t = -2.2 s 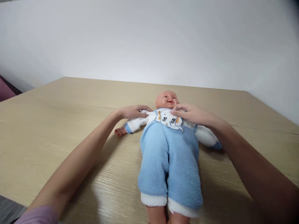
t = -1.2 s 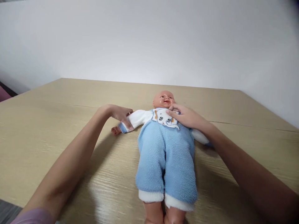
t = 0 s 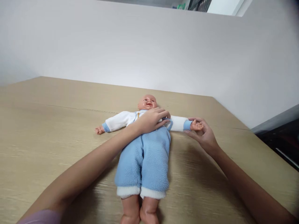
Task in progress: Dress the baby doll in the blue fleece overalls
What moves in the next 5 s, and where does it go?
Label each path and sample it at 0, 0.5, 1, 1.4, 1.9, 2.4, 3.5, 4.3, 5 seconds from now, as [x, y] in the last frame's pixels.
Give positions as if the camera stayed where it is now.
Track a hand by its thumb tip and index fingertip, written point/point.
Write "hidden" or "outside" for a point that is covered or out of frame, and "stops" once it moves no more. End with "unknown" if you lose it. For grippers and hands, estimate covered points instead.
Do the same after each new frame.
left hand: [169, 120]/[169, 120] [167, 125]/[172, 122] [168, 114]/[164, 115] [163, 115]/[155, 120] [162, 113]/[158, 114] [158, 111]/[156, 110] [159, 115]/[158, 114] [158, 114]/[158, 112] [171, 125]/[167, 124]
right hand: [184, 131]/[189, 121] [165, 124]/[167, 116] [165, 126]/[163, 126] [170, 122]/[170, 124] unknown

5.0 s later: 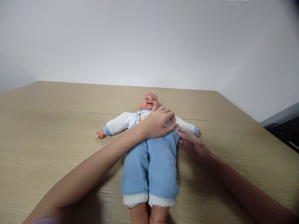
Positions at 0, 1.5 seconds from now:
left hand: [176, 125]/[172, 124] [178, 128]/[177, 119]
right hand: [175, 132]/[174, 135] [193, 135]/[195, 126]

